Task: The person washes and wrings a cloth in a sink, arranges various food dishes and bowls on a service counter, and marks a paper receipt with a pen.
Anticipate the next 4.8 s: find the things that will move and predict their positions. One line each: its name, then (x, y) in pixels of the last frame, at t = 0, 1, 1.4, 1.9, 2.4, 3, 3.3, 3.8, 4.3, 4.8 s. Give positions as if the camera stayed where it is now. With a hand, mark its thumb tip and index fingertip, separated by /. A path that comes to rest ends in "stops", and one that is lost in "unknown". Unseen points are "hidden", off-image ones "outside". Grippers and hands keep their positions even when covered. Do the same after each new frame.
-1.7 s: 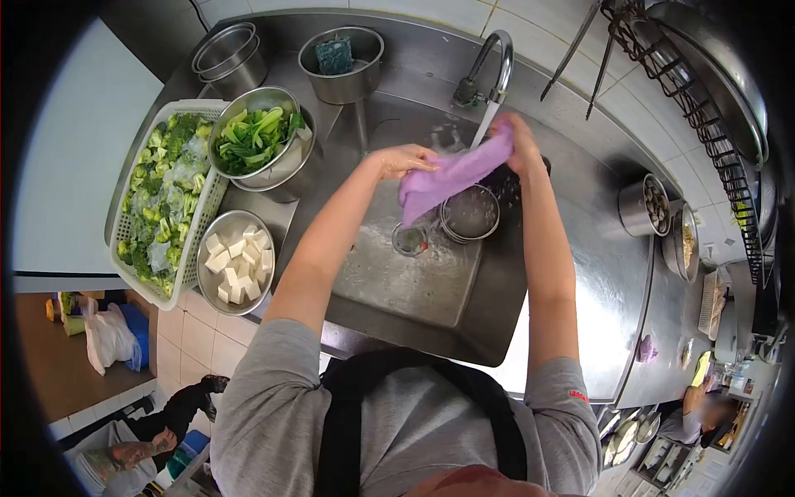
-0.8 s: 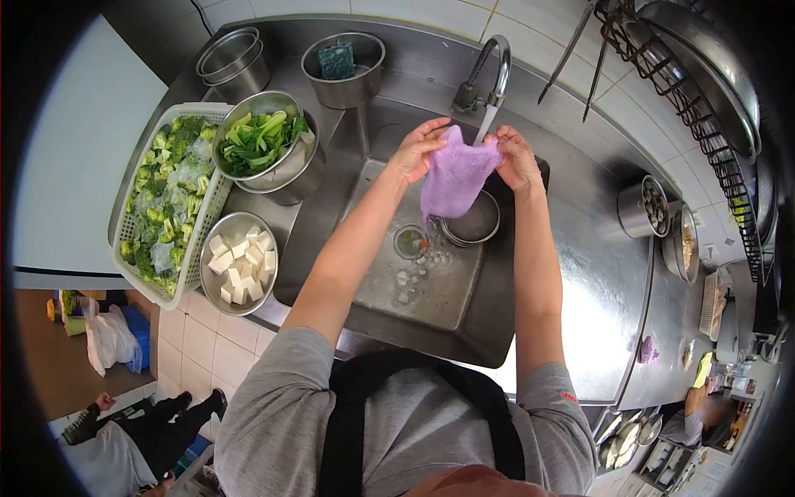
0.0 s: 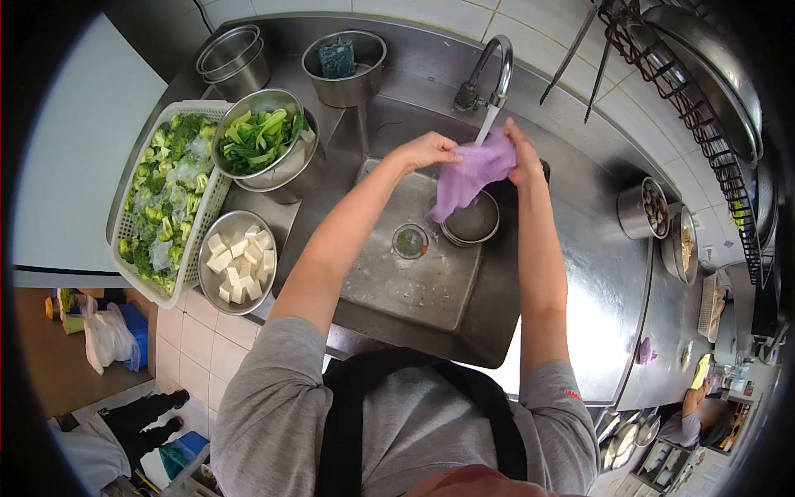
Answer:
purple cloth: (472, 170) (465, 176) (527, 152) (482, 155) (483, 181) (440, 165) (482, 203) (522, 251) (535, 303) (543, 340)
left hand: (463, 159)/(464, 161) (466, 130)/(471, 141) (483, 176)/(483, 164) (463, 142)/(480, 143) (495, 164)/(496, 155) (460, 157)/(453, 152) (490, 219)/(489, 213) (543, 244)/(539, 241) (531, 295)/(504, 293) (509, 317)/(493, 309)
right hand: (504, 123)/(496, 128) (501, 125)/(499, 141) (562, 124)/(553, 128) (478, 167)/(489, 157) (501, 170)/(500, 160) (486, 99)/(494, 96) (513, 185)/(480, 179) (485, 288)/(487, 284) (437, 288)/(441, 286) (430, 295)/(428, 292)

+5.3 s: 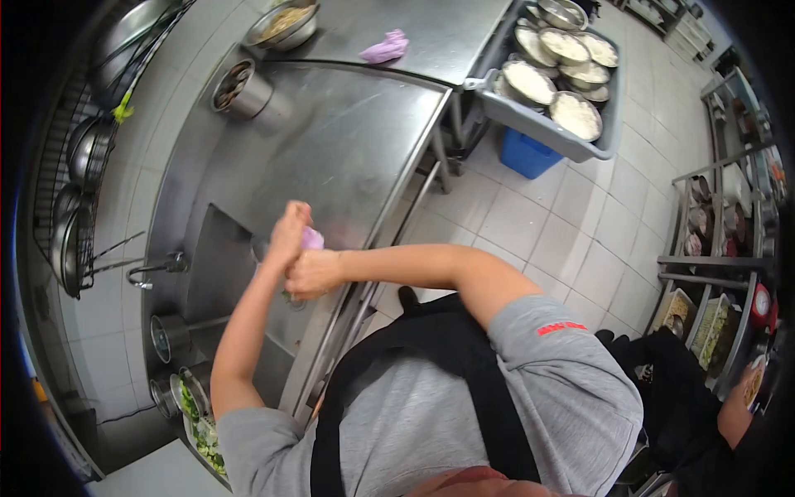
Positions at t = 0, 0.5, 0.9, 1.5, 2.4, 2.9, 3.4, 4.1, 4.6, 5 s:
purple cloth: (311, 241) (579, 283) (562, 370) (662, 232) (639, 278) (678, 209) (699, 135) (710, 84) (701, 42) (682, 19)
purple cloth: (386, 48) (386, 48) (392, 29) (614, 156) (640, 298) (687, 238) (703, 152) (710, 89) (702, 42) (683, 20)
left hand: (308, 208)/(305, 212) (391, 69)/(380, 41) (396, 25)/(388, 25) (612, 142)/(620, 135) (639, 286)/(650, 286) (683, 232)/(688, 234) (701, 143)/(700, 145) (714, 69)/(708, 65) (699, 36)/(693, 30) (675, 14)/(671, 12)
right hand: (306, 291)/(306, 284) (580, 281)/(585, 274) (582, 362)/(588, 369) (666, 241)/(662, 245) (648, 271)/(654, 265) (690, 216)/(695, 213) (710, 151)/(714, 139) (701, 86)/(690, 79) (708, 43)/(698, 37) (683, 17)/(681, 15)

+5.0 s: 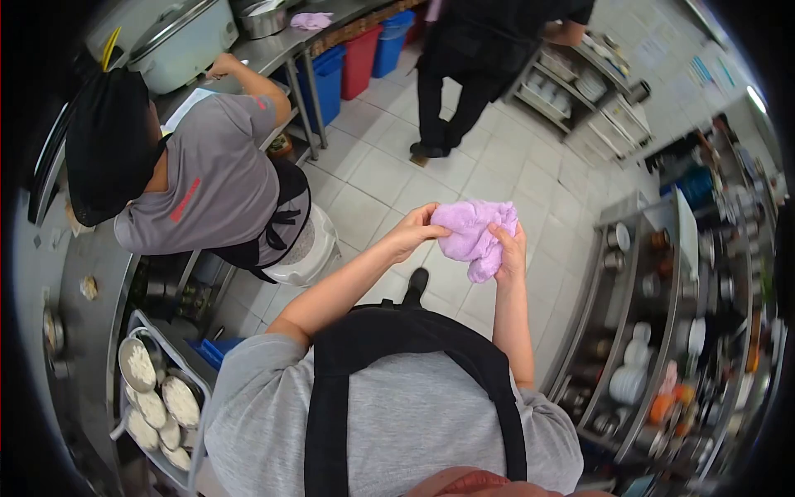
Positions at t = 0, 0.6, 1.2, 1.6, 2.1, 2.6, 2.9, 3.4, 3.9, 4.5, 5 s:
purple cloth: (478, 236) (413, 103) (481, 127) (453, 72) (419, 18) (428, 3) (430, 2) outside outside outside outside
purple cloth: (478, 241) (415, 106) (419, 55) (421, 36) (422, 19) (429, 4) (432, 2) outside outside outside outside
purple cloth: (311, 21) (311, 21) (311, 21) (315, 13) (294, 32) stops
left hand: (450, 230)/(452, 212) (398, 90)/(403, 95) (386, 37)/(380, 37) (340, 14)/(332, 10) (330, 10)/(322, 4) outside outside outside outside/(401, 4) outside outside
right hand: (491, 224)/(496, 209) (422, 98)/(418, 83) (473, 120)/(479, 126) (464, 123)/(473, 130) (420, 15)/(418, 12) (428, 1)/outside outside outside outside outside outside

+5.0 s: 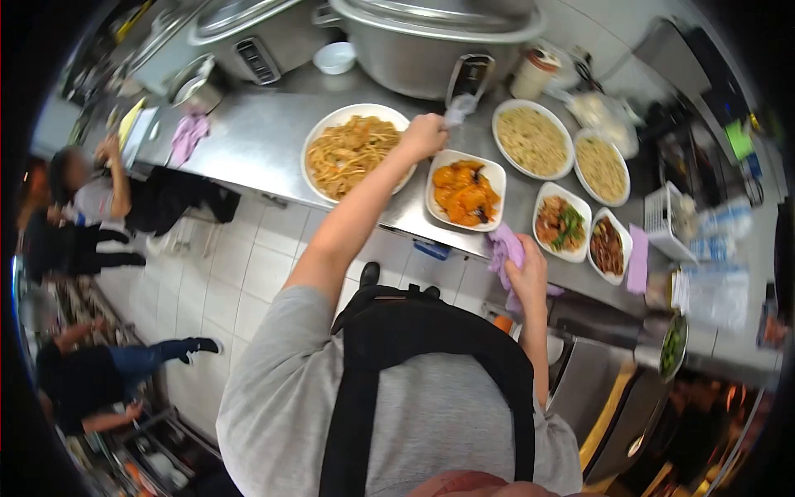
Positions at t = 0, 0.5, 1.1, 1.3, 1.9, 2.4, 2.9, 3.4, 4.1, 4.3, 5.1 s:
purple cloth: (504, 255) (503, 245) (503, 243) (502, 243) (423, 252) (386, 216) (456, 240) (626, 322) (664, 306) (655, 322) (289, 193)
purple cloth: (506, 261) (503, 249) (502, 248) (501, 248) (427, 258) (390, 223) (460, 248) (620, 328) (641, 279) (628, 319) (515, 206)
square white dish of orange food: (466, 191) (466, 191) (466, 191) (465, 190) (294, 158) (253, 155) (286, 134) (295, 131) (298, 140) (282, 136) (266, 133)
round white plate of noodles: (355, 152) (355, 152) (355, 152) (355, 152) (355, 152) (366, 158) (434, 172) stops
receipt spike with paper slips: (455, 116) (289, 65) (276, 82) stops
left hand: (440, 132)/(437, 132) (294, 68)/(289, 77) (419, 211)/(425, 204) (433, 208)/(435, 189) (263, 199)/(272, 178) (233, 183)/(241, 172) (265, 159)/(272, 149) (280, 157)/(285, 150) (282, 166)/(284, 156) (279, 162)/(282, 160) (287, 182)/(293, 183)
right hand: (513, 260)/(517, 236) (508, 252)/(517, 229) (506, 248)/(517, 229) (506, 248)/(517, 228) (434, 254)/(429, 220) (394, 213)/(401, 187) (464, 231)/(480, 210) (635, 311)/(651, 315) (690, 333)/(687, 335) (695, 335)/(693, 326) (325, 190)/(329, 169)

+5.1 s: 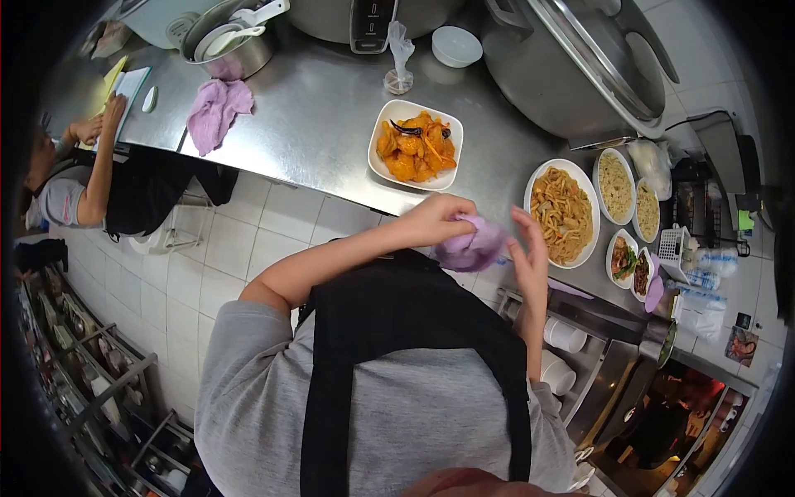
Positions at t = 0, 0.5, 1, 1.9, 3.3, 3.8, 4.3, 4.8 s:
purple cloth: (472, 245) (463, 233) (463, 216) (447, 233) (459, 218) (448, 193) (448, 194) (456, 186)
left hand: (473, 233)/(471, 230) (482, 213)/(479, 208) (371, 161)/(367, 135) (364, 147)/(373, 123) (362, 114)/(373, 99) (361, 145)/(362, 123) (350, 132)/(369, 116) (350, 134)/(368, 115)
right hand: (509, 245)/(513, 221) (501, 229)/(500, 228) (478, 161)/(468, 148) (468, 210)/(476, 201) (487, 186)/(490, 177) (475, 169)/(482, 165) (458, 147)/(450, 132) (468, 149)/(455, 137)

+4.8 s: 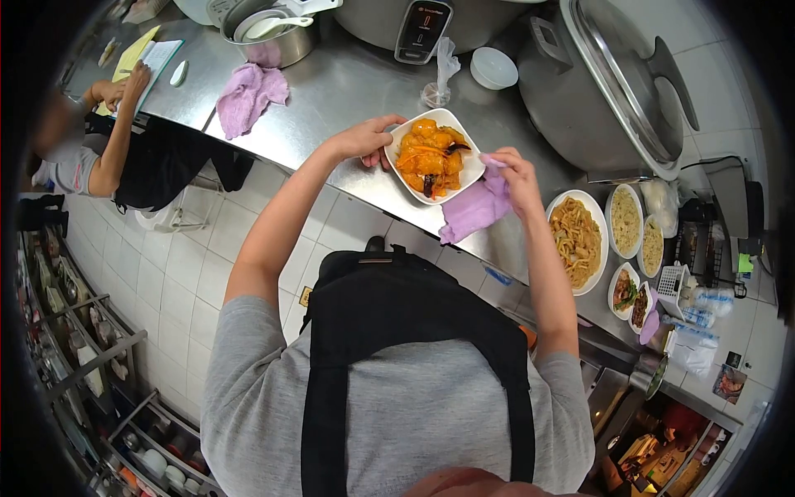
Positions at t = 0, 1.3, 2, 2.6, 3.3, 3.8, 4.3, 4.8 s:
purple cloth: (477, 205) (489, 200) (449, 150) (508, 293) (605, 296) stops
square white dish of orange food: (434, 157) (437, 154) (488, 194) (497, 177) (489, 169) (493, 171) (507, 238) (533, 469)
left hand: (386, 140)/(404, 124) (388, 147)/(401, 128) (435, 184)/(452, 162) (464, 187)/(459, 165) (461, 178)/(463, 183) (467, 184)/(468, 181) (478, 245)/(486, 230) (527, 465)/(537, 455)
right hand: (497, 172)/(486, 158) (499, 207)/(499, 192) (505, 184)/(478, 163) (532, 288)/(523, 276) (595, 307)/(613, 300) (424, 407)/(426, 412) (409, 442)/(405, 443) outside

